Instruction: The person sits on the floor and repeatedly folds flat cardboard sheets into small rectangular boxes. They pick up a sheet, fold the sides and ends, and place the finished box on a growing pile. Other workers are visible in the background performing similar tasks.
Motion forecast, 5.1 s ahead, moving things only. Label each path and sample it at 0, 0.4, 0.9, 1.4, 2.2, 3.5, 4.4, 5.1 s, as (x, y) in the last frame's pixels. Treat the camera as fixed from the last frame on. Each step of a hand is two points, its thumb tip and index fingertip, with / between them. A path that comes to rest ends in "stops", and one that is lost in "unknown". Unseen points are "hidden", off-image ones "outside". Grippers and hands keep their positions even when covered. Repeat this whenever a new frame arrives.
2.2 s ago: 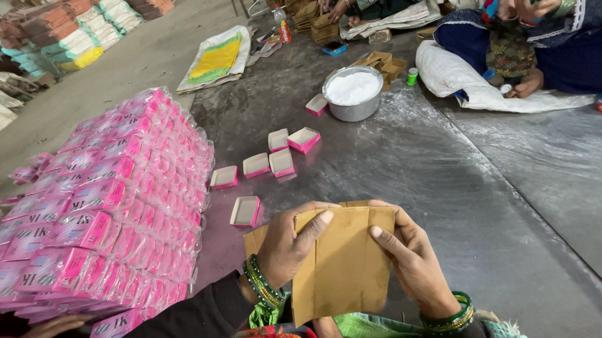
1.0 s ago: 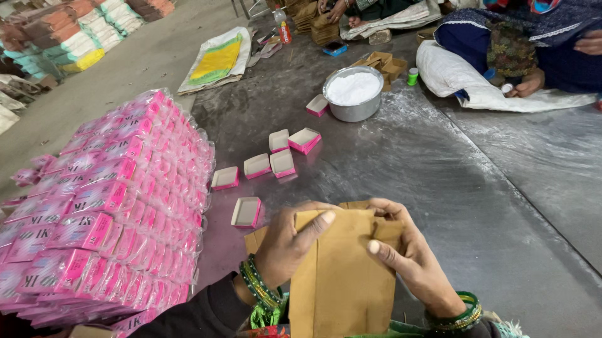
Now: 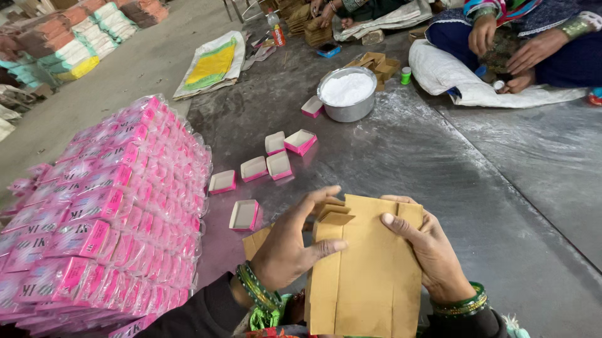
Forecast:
bunch of brown cardboard sheets: (365, 267) (343, 267) (346, 251) (340, 246) (331, 195) (340, 256) (364, 277) (342, 272)
left hand: (342, 242)/(337, 202) (333, 229)/(334, 203) (339, 226)/(330, 234) (323, 211)/(325, 225) (293, 197)/(295, 184) (321, 214)/(323, 206) (332, 247)/(343, 235) (329, 225)/(322, 247)
right hand: (385, 219)/(377, 205) (366, 240)/(378, 193) (365, 244)/(370, 230) (371, 227)/(377, 225) (385, 231)/(392, 225) (380, 223)/(379, 206) (384, 216)/(376, 210) (367, 250)/(372, 224)

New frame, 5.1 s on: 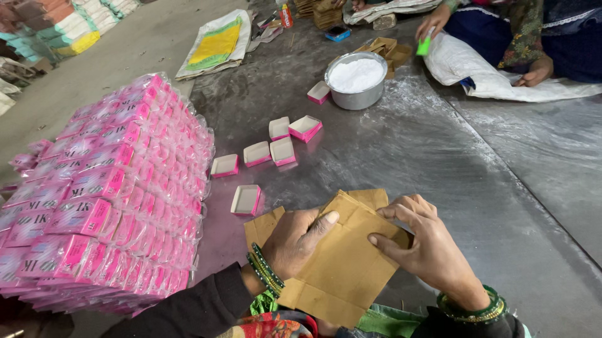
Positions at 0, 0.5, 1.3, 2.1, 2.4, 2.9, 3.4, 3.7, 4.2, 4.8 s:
bunch of brown cardboard sheets: (345, 261) (325, 261) (332, 253) (324, 244) (330, 278) (274, 238) (270, 236) stops
bunch of brown cardboard sheets: (370, 198) (370, 198) (370, 198) (370, 198) (370, 198) (370, 198) (370, 198) (370, 198) (370, 198) (367, 219)
left hand: (335, 213)/(325, 235) (321, 202)/(313, 222) (333, 201)/(328, 215) (300, 203)/(307, 199) (313, 243)/(322, 252) (277, 230)/(264, 228) (290, 264)/(269, 234) (296, 264)/(279, 235) (314, 240)/(305, 225) (363, 250)/(344, 240)
right hand: (371, 240)/(377, 215) (352, 235)/(357, 226) (376, 216)/(385, 206) (378, 221)/(364, 213) (375, 250)/(365, 253) (315, 247)/(314, 226) (310, 260)/(305, 237) (309, 263)/(305, 238) (411, 252)/(414, 229) (396, 252)/(408, 237)

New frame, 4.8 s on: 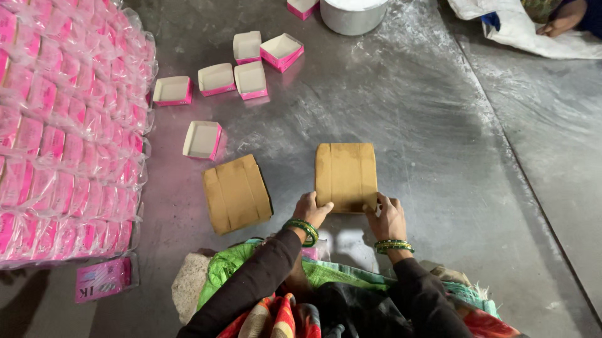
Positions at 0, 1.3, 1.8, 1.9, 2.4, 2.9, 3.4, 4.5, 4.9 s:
bunch of brown cardboard sheets: (346, 177) (347, 189) (351, 180) (364, 181) (376, 288) (361, 214) (362, 174) (370, 171) (403, 237)
left hand: (333, 202)/(313, 189) (325, 192)/(318, 181) (314, 183)/(304, 176) (321, 184)/(306, 177) (354, 284)/(363, 159) (352, 228)/(345, 148) (330, 204)/(319, 153) (340, 200)/(320, 138) (357, 193)/(360, 172)
right hand: (366, 206)/(380, 191) (365, 197)/(369, 191) (362, 180)/(362, 168) (380, 168)/(373, 153) (367, 191)/(343, 176) (380, 181)/(369, 161) (367, 174)/(367, 167) (371, 166)/(368, 159) (386, 181)/(374, 164)

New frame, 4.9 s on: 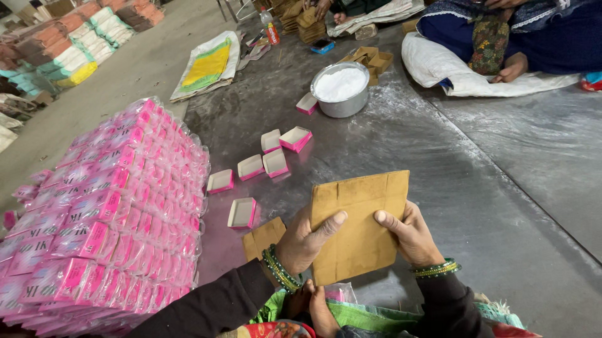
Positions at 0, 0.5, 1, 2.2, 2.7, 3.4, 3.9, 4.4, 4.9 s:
bunch of brown cardboard sheets: (358, 227) (346, 220) (315, 220) (359, 235) (395, 175) (352, 219) (342, 228) (339, 244) (338, 251)
left hand: (342, 216)/(349, 205) (319, 198)/(331, 200) (305, 195)/(317, 194) (337, 216)/(343, 212) (335, 220)/(329, 186) (326, 220)/(330, 196) (329, 210)/(333, 200) (328, 210)/(329, 212) (327, 210)/(330, 214)
right hand: (380, 213)/(371, 203) (360, 223)/(357, 213) (323, 260)/(339, 220) (382, 218)/(381, 191) (435, 190)/(434, 178) (377, 212)/(373, 193) (368, 215)/(360, 204) (376, 220)/(370, 205) (379, 222)/(374, 207)

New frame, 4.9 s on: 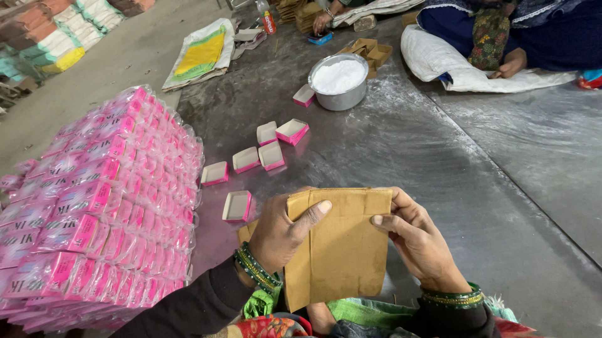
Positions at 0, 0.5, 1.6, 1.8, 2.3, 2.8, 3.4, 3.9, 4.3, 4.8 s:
bunch of brown cardboard sheets: (337, 246) (332, 257) (364, 268) (367, 263) (374, 272) (386, 269) (355, 250) (344, 249) (327, 250) (349, 233)
left hand: (327, 204)/(330, 208) (317, 200)/(324, 204) (332, 217)/(337, 205) (333, 219)/(338, 206) (343, 234)/(344, 227) (336, 275)/(350, 262) (336, 215)/(344, 204) (331, 209)/(337, 214) (315, 198)/(325, 213) (324, 208)/(310, 216)
right hand: (378, 217)/(373, 202) (375, 228)/(372, 228) (378, 207)/(371, 198) (378, 213)/(372, 203) (385, 211)/(376, 209) (388, 206)/(382, 203) (380, 204)/(374, 199) (361, 234)/(365, 200) (343, 232)/(343, 226) (391, 197)/(387, 188)

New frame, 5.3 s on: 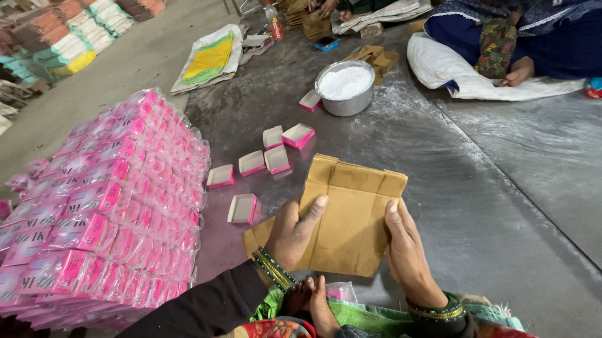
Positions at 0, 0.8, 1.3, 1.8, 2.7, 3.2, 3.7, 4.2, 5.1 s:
bunch of brown cardboard sheets: (350, 216) (346, 264) (395, 189) (349, 180) (337, 231) (345, 236) (348, 243) (372, 254) (360, 249)
left hand: (329, 201)/(330, 203) (341, 215)/(340, 218) (309, 193)/(313, 181) (335, 215)/(342, 217) (321, 209)/(329, 211) (327, 205)/(336, 206) (331, 209)/(339, 208) (336, 213)/(339, 203) (337, 216)/(342, 217)
right hand: (390, 203)/(372, 192) (387, 202)/(372, 210) (459, 191)/(434, 178) (397, 214)/(376, 207) (371, 209)/(359, 198) (387, 213)/(383, 201) (380, 212)/(375, 199) (387, 206)/(377, 204) (380, 216)/(395, 179)

